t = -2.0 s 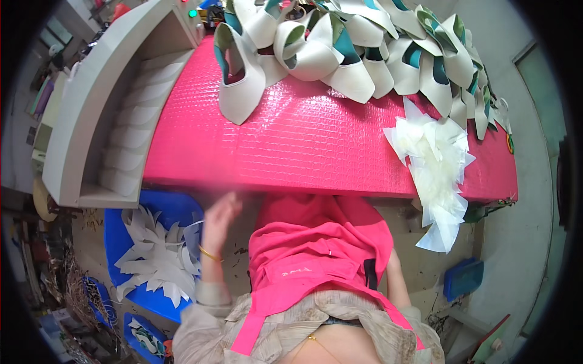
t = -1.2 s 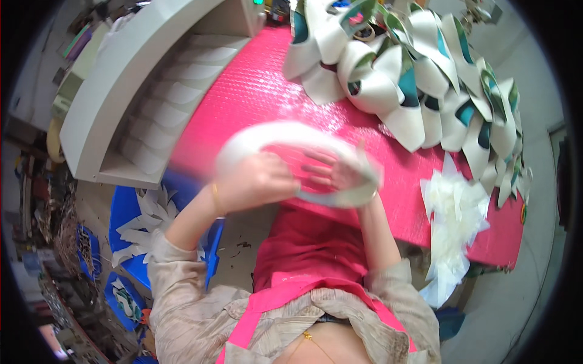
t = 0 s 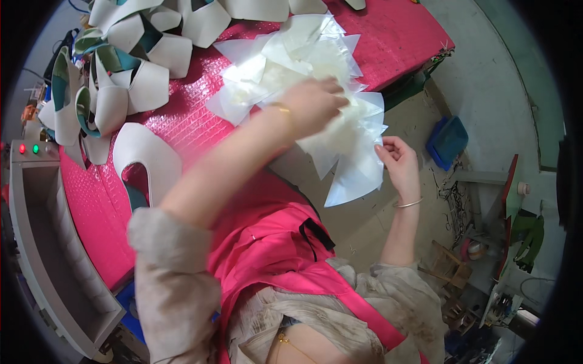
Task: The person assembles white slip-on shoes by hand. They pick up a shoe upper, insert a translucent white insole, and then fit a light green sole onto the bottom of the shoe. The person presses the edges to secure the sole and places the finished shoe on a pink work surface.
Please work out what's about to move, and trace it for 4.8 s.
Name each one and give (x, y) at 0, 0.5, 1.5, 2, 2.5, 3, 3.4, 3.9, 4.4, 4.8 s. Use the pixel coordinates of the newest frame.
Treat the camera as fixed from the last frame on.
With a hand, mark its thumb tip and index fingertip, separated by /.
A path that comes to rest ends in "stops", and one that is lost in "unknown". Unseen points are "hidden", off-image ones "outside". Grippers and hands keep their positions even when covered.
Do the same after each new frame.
translucent white triangular insert: (357, 177) (354, 182) (353, 180) (350, 184) (349, 184) (350, 185) (350, 185) (355, 182) (339, 188) (336, 184)
left hand: (333, 113)/(345, 102) (368, 139)/(370, 135) (368, 136)/(363, 133) (349, 103)/(345, 100) (359, 101)/(348, 117) (340, 130)/(360, 125) (351, 129)/(362, 127) (344, 196)/(306, 206) (350, 197)/(353, 194) (340, 198)/(344, 197)
right hand: (377, 148)/(378, 143) (378, 147)/(375, 139) (377, 144)/(374, 137) (375, 155)/(374, 147) (367, 150)/(373, 150) (367, 150)/(375, 154) (367, 150)/(374, 154) (370, 152)/(373, 147) (367, 189)/(367, 170) (368, 189)/(370, 182)

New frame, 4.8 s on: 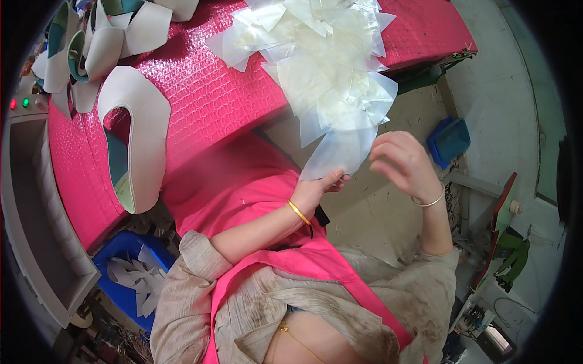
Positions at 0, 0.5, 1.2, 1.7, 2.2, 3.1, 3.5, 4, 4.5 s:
white shoe upper with teal and green lining: (146, 135) (146, 135) (146, 135) (146, 135) (146, 135) (146, 135) (146, 135) (165, 115) (178, 178)
translucent white triangular insert: (337, 155) (334, 156) (334, 147) (335, 142) (352, 153) (311, 143) (242, 153) (185, 138) (167, 148)
left hand: (340, 171)/(344, 171) (342, 167)/(343, 172) (331, 161)/(331, 169) (329, 156)/(332, 164) (334, 208)/(337, 196) (282, 94)/(311, 122) (197, 160)/(204, 148) (106, 115)/(99, 102) (145, 191)/(136, 177)
right hand: (374, 165)/(379, 157) (370, 162)/(374, 157) (364, 112)/(359, 109) (385, 81)/(376, 80) (389, 92)/(382, 90) (356, 155)/(335, 144) (253, 153)/(237, 134) (159, 101)/(158, 117) (147, 134)/(147, 144)

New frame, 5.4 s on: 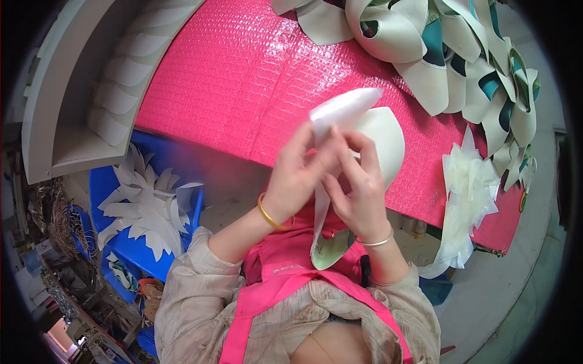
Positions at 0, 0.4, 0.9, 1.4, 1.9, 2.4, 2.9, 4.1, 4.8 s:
white shoe upper with teal and green lining: (378, 155) (378, 155) (330, 213) (325, 188) (323, 189) (322, 188) (346, 190) (327, 185) (332, 177)
translucent white triangular insert: (342, 109) (368, 155) (341, 185) (346, 154) (344, 156) (342, 152) (353, 152) (329, 153) (344, 141)
left hand: (335, 147)/(336, 127) (351, 138)/(355, 128) (337, 193)/(339, 172) (326, 148)/(322, 155) (312, 132)/(317, 147) (324, 145)/(316, 151) (328, 150)/(341, 130) (303, 193)/(316, 173) (323, 148)/(332, 118)
right hand: (340, 164)/(346, 128) (401, 132)/(396, 132) (363, 156)/(361, 158) (366, 130)/(367, 136) (362, 134)/(364, 139) (358, 133)/(366, 139) (356, 133)/(370, 133) (343, 160)/(327, 137) (358, 147)/(374, 119)

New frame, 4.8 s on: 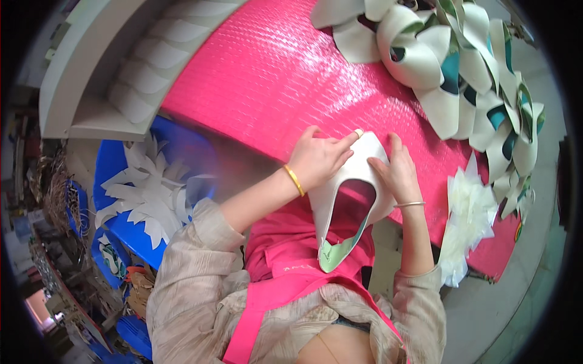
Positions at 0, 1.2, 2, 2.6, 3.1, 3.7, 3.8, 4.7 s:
white shoe upper with teal and green lining: (344, 187) (313, 89) stops
translucent white triangular insert: (360, 155) (314, 60) (314, 60) (314, 60) hidden hidden hidden hidden
long off-white heel stiffener: hidden outside outside outside (462, 125) (473, 134) (479, 137) (475, 128)
left hand: (342, 157)/(353, 131) outside outside outside (386, 64)/(372, 37) (409, 86)/(421, 110) (416, 88)/(429, 113) (465, 50)/(458, 83)
right hand: (373, 161)/(389, 137) (349, 95)/(346, 69) (349, 91)/(345, 69) (379, 51)/(378, 37) (457, 108)/(451, 85) (463, 138)/(482, 114) (466, 135)/(486, 109) (437, 152)/(490, 128)

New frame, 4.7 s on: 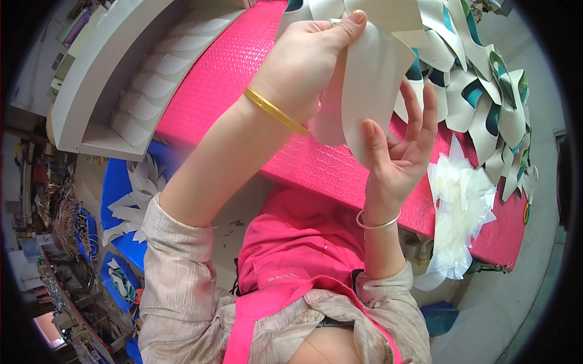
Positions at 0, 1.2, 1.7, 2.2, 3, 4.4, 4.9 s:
white shoe upper with teal and green lining: (326, 127) (341, 78) (332, 129) (308, 132) (308, 115) (299, 114) (298, 111)
translucent white triangular insert: hidden hidden (328, 71) (306, 74) (310, 76) hidden hidden
long off-white heel stiffener: (373, 77) (388, 131) (364, 113) (333, 127) (331, 130) (307, 126) (317, 132)
left hand: (358, 18)/(369, 52) (337, 133)/(347, 119) (323, 186)/(325, 175) (297, 182)/(301, 164) (312, 178)/(313, 163) (302, 161)/(302, 151) (337, 181)/(339, 170)
right hand: (368, 122)/(427, 86) (395, 132)/(409, 115) (346, 114)/(350, 106) (311, 136)/(316, 121) (340, 87)/(344, 85) (338, 136)/(320, 132) (360, 117)/(340, 133)

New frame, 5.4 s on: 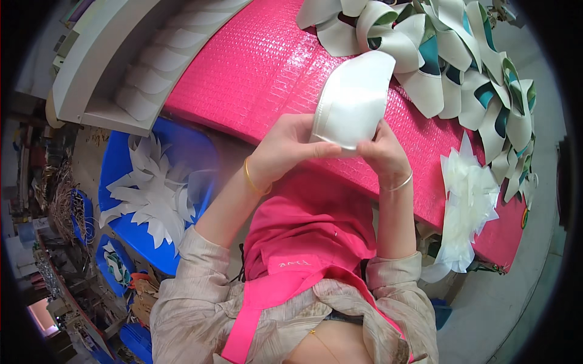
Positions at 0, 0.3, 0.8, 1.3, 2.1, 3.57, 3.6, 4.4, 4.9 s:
white shoe upper with teal and green lining: (351, 102) (345, 90) (305, 84) (334, 106) (375, 75) (339, 89) (337, 88) (354, 122) (344, 119)
long off-white heel stiffener: (355, 107) (354, 77) (292, 65) hidden hidden hidden hidden hidden hidden
left hand: (332, 136)/(339, 126) (316, 105)/(312, 92) (269, 71)/(267, 68) (267, 47)/(331, 26) (362, 87)/(386, 83) (314, 131)/(325, 97) (315, 129)/(327, 95) (310, 121)/(328, 109) (341, 159)/(347, 123)
right hand: (351, 137)/(340, 108) (325, 101)/(326, 94) (345, 105)/(375, 72) (371, 100)/(361, 114) (434, 82)/(418, 71) (379, 53)/(372, 67) (375, 49)/(370, 62) (348, 69)/(369, 73) (334, 106)/(319, 81)

